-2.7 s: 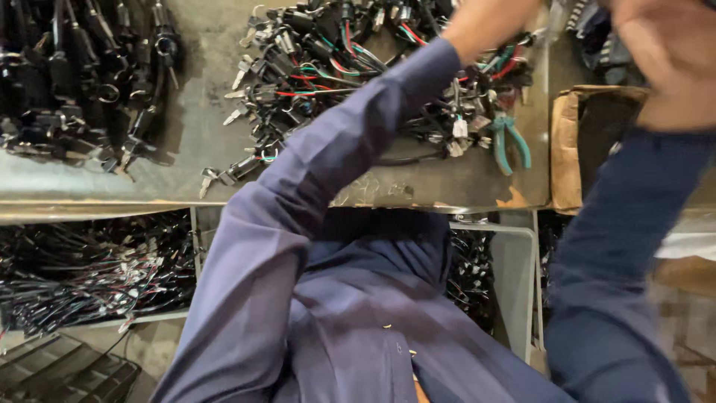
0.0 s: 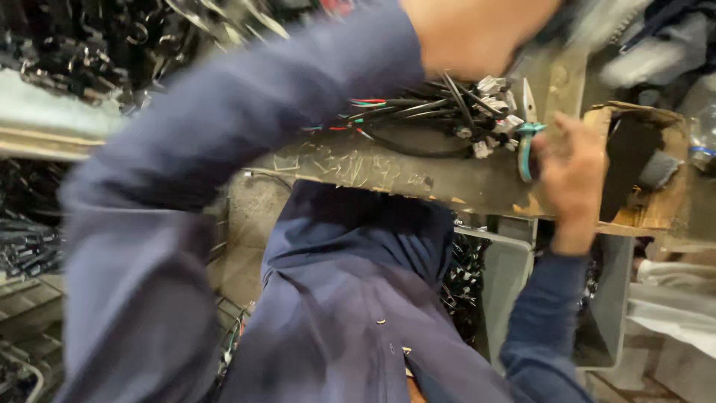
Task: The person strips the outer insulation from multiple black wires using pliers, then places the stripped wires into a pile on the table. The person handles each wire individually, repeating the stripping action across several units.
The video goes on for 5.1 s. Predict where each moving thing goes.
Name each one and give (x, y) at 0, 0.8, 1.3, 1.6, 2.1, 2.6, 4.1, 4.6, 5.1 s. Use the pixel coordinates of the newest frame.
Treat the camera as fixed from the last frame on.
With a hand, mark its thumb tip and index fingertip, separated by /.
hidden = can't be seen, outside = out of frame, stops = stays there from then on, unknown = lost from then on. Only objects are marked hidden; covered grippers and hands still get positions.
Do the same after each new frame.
teal-handled pliers: (528, 134) (418, 167) (443, 151) stops
black wire with key switch: hidden hidden (375, 158) (386, 162) (429, 179) (458, 163) (470, 194) (471, 207) (472, 202)
left hand: (505, 54)/(519, 43) (331, 105)/(306, 48) (356, 148)/(352, 115) (363, 214)/(349, 186) (392, 233)/(396, 217) (396, 224)/(399, 206) (402, 220)/(408, 191) (407, 229)/(415, 202) (402, 219)/(410, 206)
right hand: (531, 138)/(557, 118) (426, 190)/(430, 160) (409, 184)/(394, 163) (408, 153)/(408, 141) (483, 101)/(457, 99) (576, 106)/(557, 91) (424, 210)/(428, 199) (425, 218)/(430, 209) (418, 218)/(426, 195)

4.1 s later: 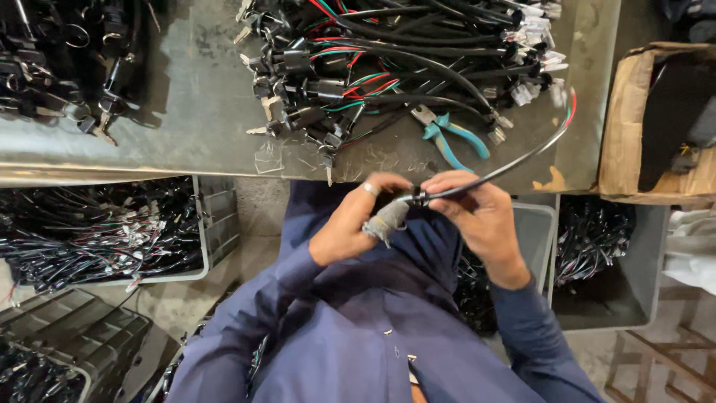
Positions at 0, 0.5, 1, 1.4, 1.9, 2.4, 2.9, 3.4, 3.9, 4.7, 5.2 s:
teal-handled pliers: (445, 132) (445, 132) (445, 132) (445, 132) (445, 132) (445, 132) (445, 132) (433, 219) (433, 225) (425, 212) (417, 216)
black wire with key switch: (481, 181) (484, 197) (485, 189) (482, 193) (448, 126) (447, 157) (502, 143) (439, 147) (451, 188) (420, 132) (424, 137)
left hand: (404, 218)/(408, 183) (410, 228)/(417, 197) (405, 215)/(414, 199) (412, 228)/(423, 194) (394, 171)/(396, 153) (420, 199)/(416, 165) (433, 191)/(424, 169) (396, 178)/(394, 166) (404, 202)/(407, 175) (388, 216)/(387, 191) (374, 222)/(372, 198)
right hand: (428, 204)/(432, 191) (431, 213)/(436, 202) (423, 212)/(430, 184) (421, 214)/(435, 166) (413, 204)/(409, 174) (420, 206)/(416, 189) (435, 177)/(452, 155) (428, 252)/(427, 213) (439, 245)/(428, 193) (437, 233)/(429, 199) (428, 229)/(421, 207)

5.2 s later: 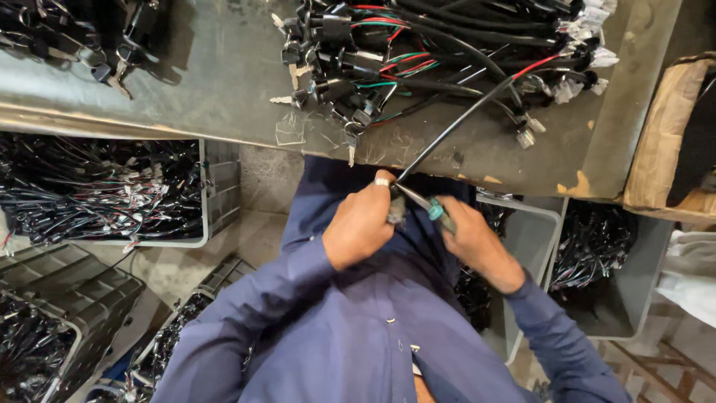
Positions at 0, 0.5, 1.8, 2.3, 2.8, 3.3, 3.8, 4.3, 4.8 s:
teal-handled pliers: (432, 208) (425, 215) (485, 125) stops
black wire with key switch: hidden hidden (427, 13) (536, 168) (542, 183) (451, 80) hidden hidden hidden
black wire with key switch: hidden hidden hidden hidden hidden hidden hidden outside (553, 164)
left hand: (389, 210)/(390, 186) (379, 207)/(384, 178) (369, 74)/(377, 13) (422, 214)/(434, 190) (431, 223)/(442, 192) (318, 141)/(343, 111) outside outside (436, 213)/(451, 196)
right hand: (441, 222)/(436, 200) (426, 231)/(427, 206) (463, 160)/(468, 138) outside/(686, 82) outside/(706, 139) (492, 162)/(486, 129) (487, 151)/(502, 120) (487, 150)/(501, 120) outside/(702, 74)

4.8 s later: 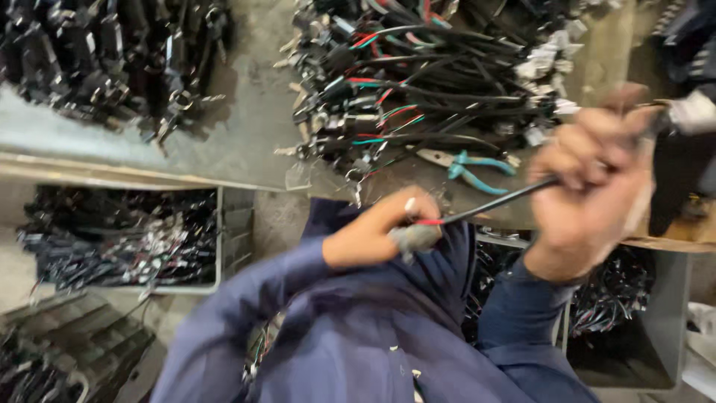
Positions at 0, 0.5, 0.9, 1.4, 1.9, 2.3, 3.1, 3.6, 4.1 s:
teal-handled pliers: (465, 167) (465, 167) (465, 167) (465, 167) (465, 167) (465, 167) (465, 167) (465, 167) (495, 234)
black wire with key switch: (520, 194) (505, 245) (489, 216) (513, 210) (540, 227) (534, 218) (477, 168) (534, 202) (466, 151)
left hand: (426, 242)/(438, 227) (443, 280)/(460, 253) (422, 258)/(436, 240) (422, 240)/(433, 211) (419, 243)/(438, 211) (419, 254)/(441, 215) (420, 223)/(425, 193) (442, 231)/(440, 202) (410, 203)/(424, 183)
right hand: (647, 122)/(620, 117) (607, 191)/(565, 222) (596, 182)/(575, 188) (449, 233)/(451, 217) (443, 235)/(446, 223) (442, 237)/(472, 195) (418, 248)/(420, 214) (436, 249)/(436, 229) (455, 258)/(463, 242)

